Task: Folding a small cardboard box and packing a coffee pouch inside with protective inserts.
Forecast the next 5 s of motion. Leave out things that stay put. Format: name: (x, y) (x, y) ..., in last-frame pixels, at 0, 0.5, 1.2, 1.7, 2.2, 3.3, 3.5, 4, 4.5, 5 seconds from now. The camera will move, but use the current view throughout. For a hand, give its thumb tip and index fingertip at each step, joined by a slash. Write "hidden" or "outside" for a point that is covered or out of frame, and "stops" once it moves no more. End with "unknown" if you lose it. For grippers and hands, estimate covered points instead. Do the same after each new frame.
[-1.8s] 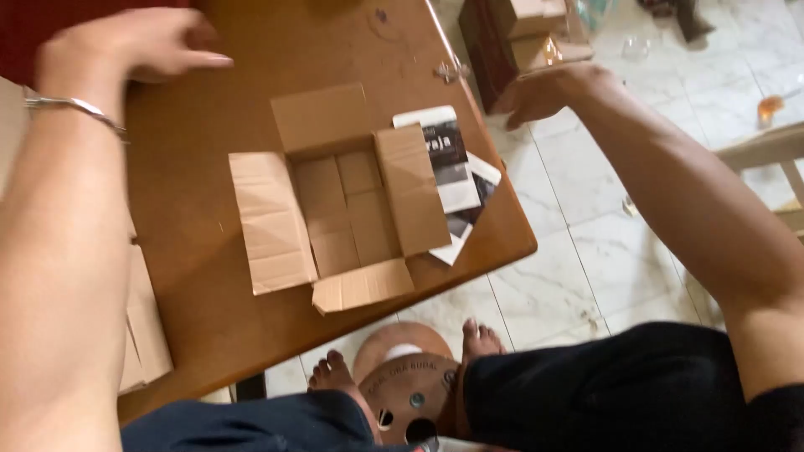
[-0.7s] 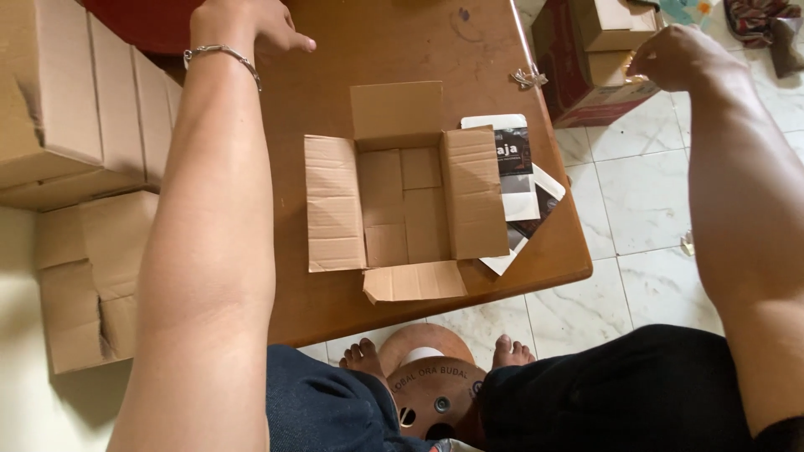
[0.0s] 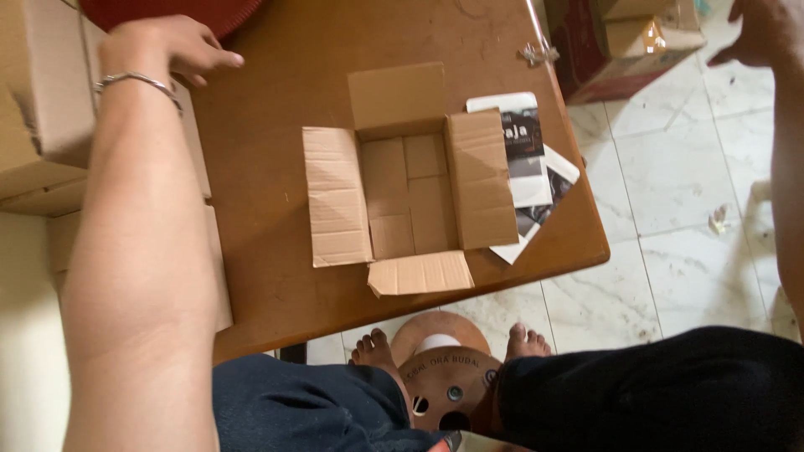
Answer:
black and white Toraja coffee pouch: (521, 149) (521, 149) (521, 149) (512, 146) (521, 132) outside (384, 24) (389, 12) (358, 26) outside
left hand: (242, 60)/(218, 62) (276, 46)/(251, 50) (280, 42)/(257, 45) (277, 47)/(254, 46) (273, 44)/(250, 43) (284, 22)/(262, 25) outside outside outside/(330, 6) (267, 32)/(253, 50)

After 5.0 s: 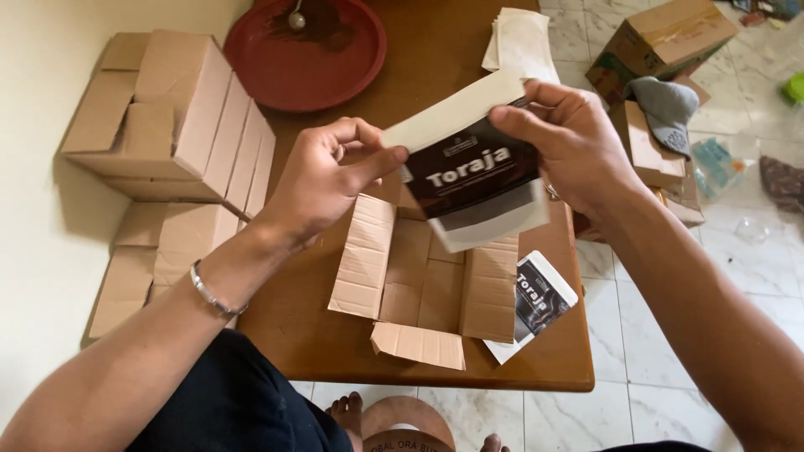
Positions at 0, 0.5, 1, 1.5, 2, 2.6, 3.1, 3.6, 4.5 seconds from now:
black and white Toraja coffee pouch: (470, 168) (476, 169) (464, 195) (443, 202) (490, 166) (467, 171) (460, 176) (487, 207) (489, 196)
left hand: (408, 154)/(392, 160) (412, 149)/(403, 172) (399, 208)/(406, 204) (416, 169)/(402, 193) (467, 127)/(454, 144) (435, 143)/(429, 158) (422, 164)/(432, 160) (451, 196)/(468, 188) (451, 168)/(467, 158)
right hand: (493, 114)/(506, 120) (502, 87)/(488, 97) (422, 137)/(482, 155) (434, 102)/(463, 133) (499, 106)/(500, 106) (444, 137)/(462, 132) (473, 119)/(451, 120) (505, 163)/(475, 140) (509, 143)/(502, 146)

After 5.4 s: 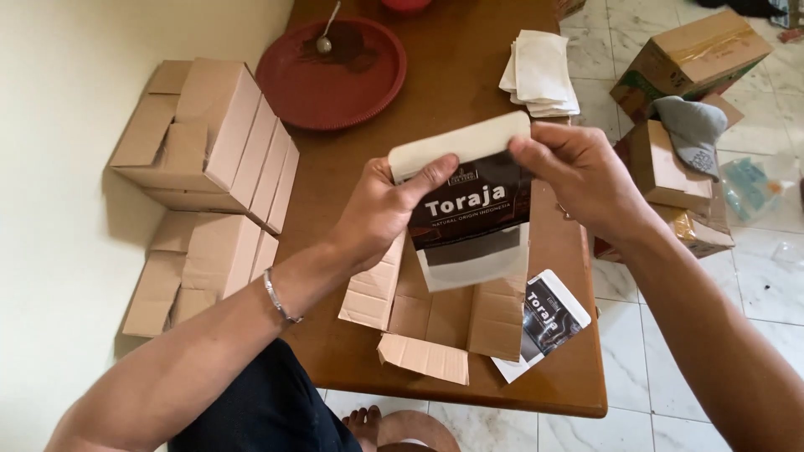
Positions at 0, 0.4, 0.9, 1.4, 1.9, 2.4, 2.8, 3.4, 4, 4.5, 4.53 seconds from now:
black and white Toraja coffee pouch: (465, 203) (480, 188) (482, 171) (489, 194) (474, 176) (480, 175) (477, 184) (452, 177) stops
left hand: (465, 166)/(468, 159) (496, 166)/(483, 155) (501, 157)/(492, 160) (528, 151)/(514, 146) (479, 147)/(475, 145) (456, 136)/(458, 137) (470, 141)/(468, 142) (425, 110)/(440, 127) (414, 110)/(438, 120) (424, 120)/(439, 133) (424, 121)/(440, 134)
right hand: (510, 147)/(513, 166) (548, 136)/(534, 156) (522, 107)/(529, 142) (534, 134)/(527, 154) (509, 126)/(518, 137) (537, 95)/(517, 121) (481, 122)/(504, 129) (487, 117)/(484, 92) (485, 114)/(476, 100) (481, 130)/(514, 115) (481, 128)/(512, 114)

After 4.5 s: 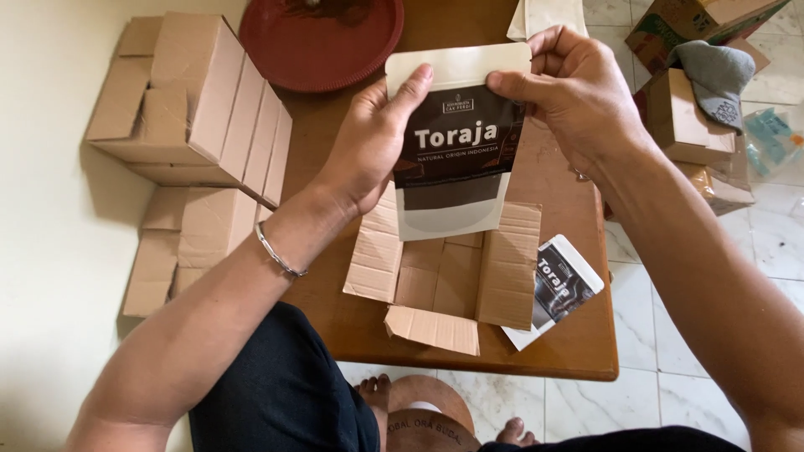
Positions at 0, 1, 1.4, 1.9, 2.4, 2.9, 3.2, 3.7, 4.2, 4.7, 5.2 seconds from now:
black and white Toraja coffee pouch: (455, 142) (476, 184) (476, 183) (460, 227) (456, 255) (451, 249) (445, 244) (443, 245) (443, 249) (444, 244) (447, 238)
left hand: (428, 70)/(446, 86) (458, 162)/(451, 150) (465, 161)/(459, 165) (439, 198)/(454, 199) (456, 237)/(466, 244) (445, 232)/(447, 228) (437, 222)/(437, 214) (422, 220)/(430, 218) (423, 223)/(431, 219) (425, 219)/(430, 214) (426, 216)/(425, 206)
right hand: (494, 78)/(530, 61) (469, 132)/(474, 105) (505, 206)/(504, 173) (652, 219)/(650, 207) (474, 272)/(482, 249) (477, 216)/(480, 219) (476, 225)/(475, 220) (480, 215)/(474, 225) (471, 220)/(475, 223) (477, 210)/(476, 212) (482, 205)/(475, 213)

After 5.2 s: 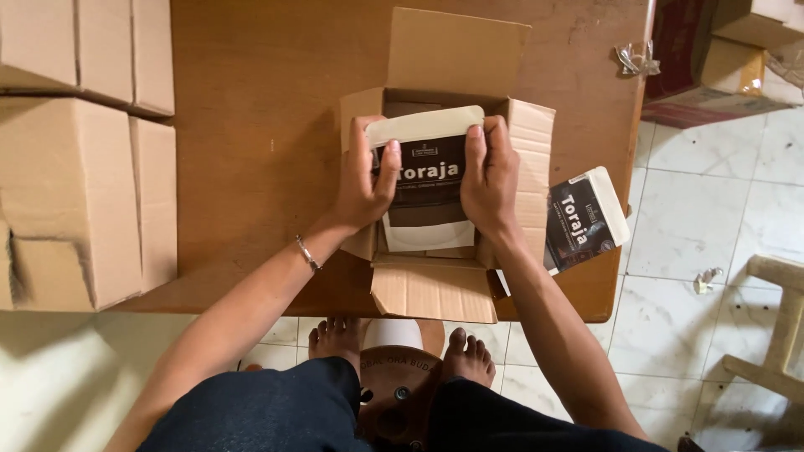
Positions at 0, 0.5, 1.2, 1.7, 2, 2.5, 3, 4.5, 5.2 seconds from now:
black and white Toraja coffee pouch: (426, 178) (425, 186) (428, 179) (427, 182) (428, 182) (418, 170) (431, 170) (440, 185) (439, 188)
left hand: (395, 145)/(393, 127) (386, 149)/(391, 136) (394, 140)/(398, 128) (385, 149)/(393, 133) (396, 146)/(395, 129) (366, 109)/(372, 127) (400, 142)/(397, 128) (395, 141)/(402, 128) (398, 144)/(403, 133)
right hand: (480, 130)/(467, 139) (456, 136)/(465, 150) (448, 136)/(474, 146) (478, 126)/(475, 146) (475, 129)/(474, 146) (435, 148)/(473, 155) (461, 137)/(470, 127) (488, 141)/(484, 125) (489, 132)/(474, 139)

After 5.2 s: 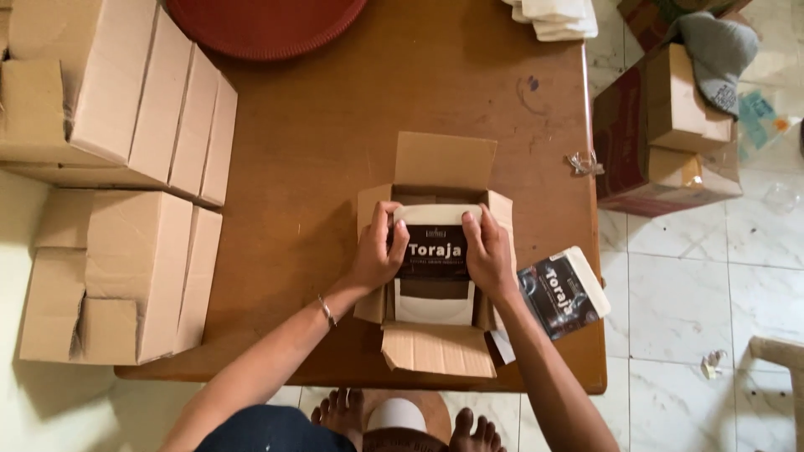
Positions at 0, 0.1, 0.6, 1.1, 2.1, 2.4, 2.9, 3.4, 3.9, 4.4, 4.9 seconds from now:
left hand: (400, 224)/(404, 216) (399, 224)/(403, 215) (400, 226)/(403, 215) (398, 223)/(401, 214) (401, 224)/(402, 214) (411, 221)/(414, 212) (401, 225)/(403, 217) (398, 224)/(401, 215) (416, 228)/(404, 214) (437, 228)/(409, 206) (434, 226)/(405, 206)
right hand: (473, 216)/(463, 222) (472, 218)/(470, 216) (474, 225)/(470, 215) (455, 218)/(471, 208) (469, 221)/(460, 221) (452, 226)/(465, 204) (466, 221)/(459, 206) (472, 220)/(459, 210) (434, 229)/(458, 217) (444, 232)/(460, 208) (449, 228)/(457, 213)

